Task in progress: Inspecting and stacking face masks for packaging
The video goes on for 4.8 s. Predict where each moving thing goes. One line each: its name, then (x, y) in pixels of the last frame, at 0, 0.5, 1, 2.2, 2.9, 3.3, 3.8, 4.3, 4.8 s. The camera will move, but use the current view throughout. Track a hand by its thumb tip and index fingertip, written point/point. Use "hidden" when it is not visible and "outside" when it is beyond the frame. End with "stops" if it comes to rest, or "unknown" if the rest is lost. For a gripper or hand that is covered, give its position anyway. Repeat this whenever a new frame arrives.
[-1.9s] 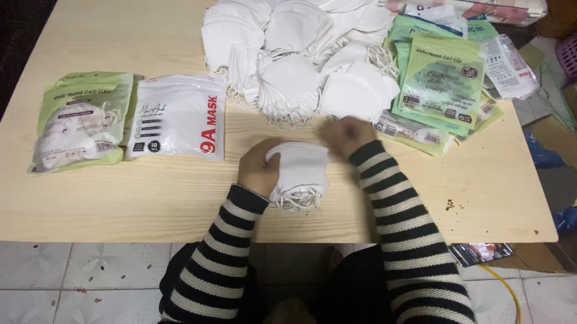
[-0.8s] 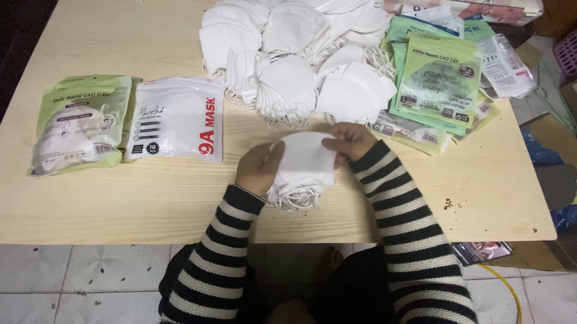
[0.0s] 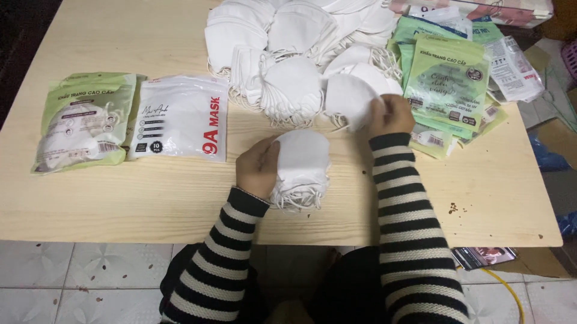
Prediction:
stack of white face masks: (300, 177) (298, 185) (298, 185) (297, 175) (335, 118) stops
white face mask: (350, 101) (308, 144) (302, 147) (233, 118) (286, 153) (286, 153) (279, 151) hidden hidden
white face mask: hidden hidden hidden hidden (344, 116) (344, 116) (342, 119) (304, 163) (297, 159)
left hand: (277, 143)/(280, 137) (270, 137)/(276, 130) (273, 141)/(278, 136) (212, 123)/(212, 112) (265, 136)/(273, 129) (266, 137)/(274, 129) (265, 136)/(271, 129) (274, 138)/(283, 132) (279, 144)/(286, 136)
right hand: (376, 98)/(380, 100) (327, 126)/(330, 120) (322, 131)/(326, 127) (297, 173)/(302, 135) (349, 122)/(363, 98) (353, 121)/(362, 104) (356, 111)/(360, 107) (305, 149)/(309, 141) (335, 124)/(338, 120)

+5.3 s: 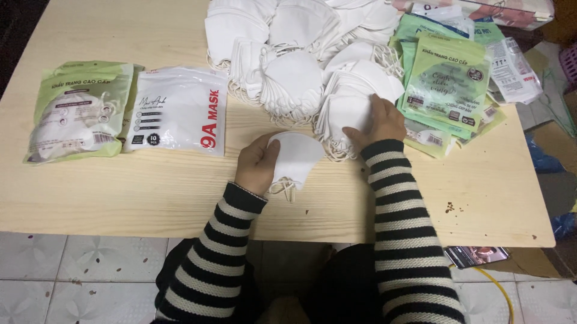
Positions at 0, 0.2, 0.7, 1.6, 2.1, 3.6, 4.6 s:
white face mask: (296, 157) (296, 157) (283, 148) hidden hidden hidden hidden
white face mask: (348, 117) (348, 117) (330, 132) (299, 158) (297, 157) hidden hidden
left hand: (278, 142)/(286, 134) (275, 139)/(284, 132) (267, 136)/(274, 127) (277, 141)/(284, 132) (275, 138)/(282, 131) (278, 142)/(284, 132) (274, 140)/(279, 130)
right hand: (347, 132)/(374, 98) (348, 128)/(372, 100) (340, 120)/(350, 116) (348, 122)/(357, 108) (355, 121)/(366, 111) (344, 133)/(368, 104) (369, 122)/(369, 113)

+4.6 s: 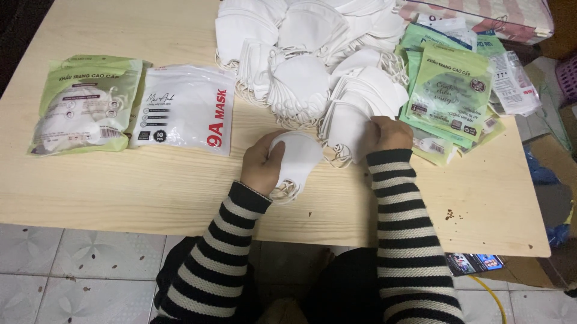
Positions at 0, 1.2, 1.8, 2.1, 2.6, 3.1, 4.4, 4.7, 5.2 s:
bunch of white face masks: (296, 162) (292, 159) (299, 157) (294, 164) (308, 165) (313, 170) (315, 162) (315, 160) (307, 161)
left hand: (281, 141)/(286, 131) (279, 138)/(283, 129) (281, 130)/(288, 123) (294, 145)/(292, 131) (295, 152)/(289, 121) (304, 159)/(308, 141) (303, 142)/(306, 136) (297, 139)/(304, 131) (289, 139)/(299, 129)
right hand: (373, 127)/(374, 119) (345, 136)/(354, 125) (303, 153)/(311, 139) (295, 151)/(302, 143) (343, 134)/(365, 110) (341, 132)/(358, 120) (357, 131)/(378, 111) (367, 127)/(379, 116) (364, 126)/(382, 111)

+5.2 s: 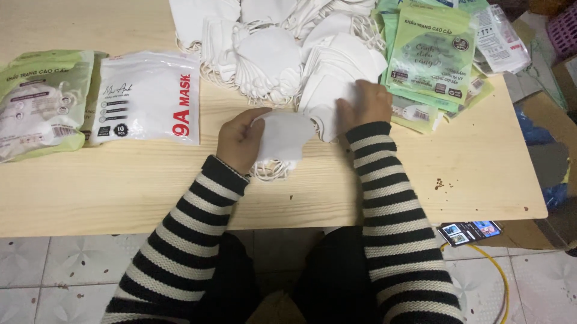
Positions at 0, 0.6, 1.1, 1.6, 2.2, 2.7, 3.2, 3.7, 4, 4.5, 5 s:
white face mask: (325, 103) (322, 107) (287, 142) (285, 137) hidden hidden hidden hidden hidden hidden hidden
white face mask: hidden hidden hidden (322, 98) (291, 134) (287, 136) (286, 136) hidden hidden hidden hidden
white face mask: hidden hidden hidden hidden hidden (323, 92) (325, 101) (294, 133) (287, 139) stops
left hand: (259, 121)/(268, 110) (255, 116)/(261, 111) (267, 118)/(273, 110) (259, 115)/(265, 109) (251, 113)/(260, 106) (258, 116)/(263, 109) stops
right hand: (341, 101)/(358, 82) (346, 81)/(351, 80) (295, 116)/(296, 113) (330, 112)/(347, 87) (301, 116)/(303, 111) (332, 103)/(341, 89) (345, 99)/(351, 92) (307, 115)/(311, 106) (296, 121)/(299, 115) (334, 110)/(362, 82) (351, 85)/(359, 85)

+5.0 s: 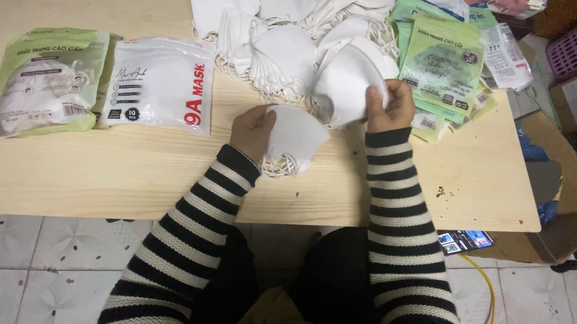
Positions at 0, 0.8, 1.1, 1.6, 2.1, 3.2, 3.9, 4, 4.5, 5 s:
white face mask: (350, 86) (300, 130) (300, 131) (298, 132) hidden hidden hidden hidden hidden hidden
white face mask: hidden (342, 90) (342, 90) (348, 92) (301, 126) (297, 134) hidden hidden hidden hidden
white face mask: hidden hidden hidden hidden (344, 83) (348, 84) (295, 135) (298, 138) (298, 136) (251, 94)
left hand: (274, 112)/(277, 106) (279, 113)/(280, 111) (278, 114)/(279, 110) (277, 116)/(279, 111) (269, 112)/(273, 112) (272, 125)/(285, 104) (278, 120)/(275, 129) (277, 124)/(277, 123) (279, 121)/(278, 121) (218, 93)/(221, 82)
right hand: (370, 87)/(378, 88) (345, 103)/(357, 88) (343, 111)/(375, 83) (376, 86)/(380, 87) (319, 111)/(324, 108) (374, 87)/(379, 89) (314, 145)/(305, 153) (309, 159)/(300, 164) (297, 160)/(294, 149) (315, 117)/(324, 103)

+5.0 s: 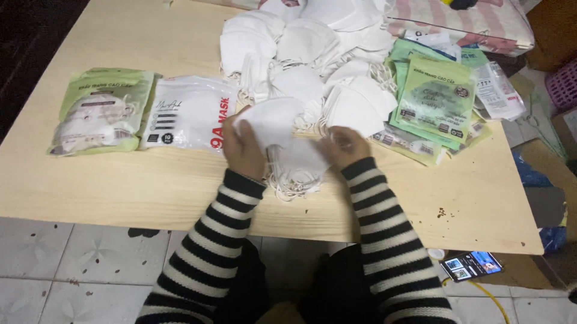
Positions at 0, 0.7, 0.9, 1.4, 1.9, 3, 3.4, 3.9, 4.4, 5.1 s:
bunch of white face masks: (298, 167) (353, 136) (359, 135) stops
white face mask: (269, 122) (280, 135) (296, 153) hidden hidden hidden hidden hidden hidden hidden
white face mask: hidden hidden (348, 133) (295, 147) (295, 154) (296, 157) (283, 151) hidden hidden hidden
white face mask: hidden hidden hidden hidden hidden (351, 136) (329, 151) (306, 164) (303, 162) hidden
white face mask: hidden hidden hidden hidden hidden hidden hidden hidden (351, 138) (305, 163)
left hand: (241, 121)/(243, 113) (259, 125)/(263, 121) (277, 135)/(282, 135) (285, 131)/(290, 129) (285, 135)/(291, 131) (285, 137)/(292, 136) (278, 133)/(284, 128) (288, 140)/(295, 133) (284, 137)/(291, 133) (283, 138)/(291, 133)
right hand: (322, 142)/(330, 130) (354, 140)/(371, 122) (355, 141)/(376, 119) (318, 142)/(317, 133) (351, 127)/(363, 116) (373, 131)/(376, 133) (344, 139)/(354, 132) (318, 140)/(322, 140) (356, 147)/(375, 130) (319, 151)/(326, 146)

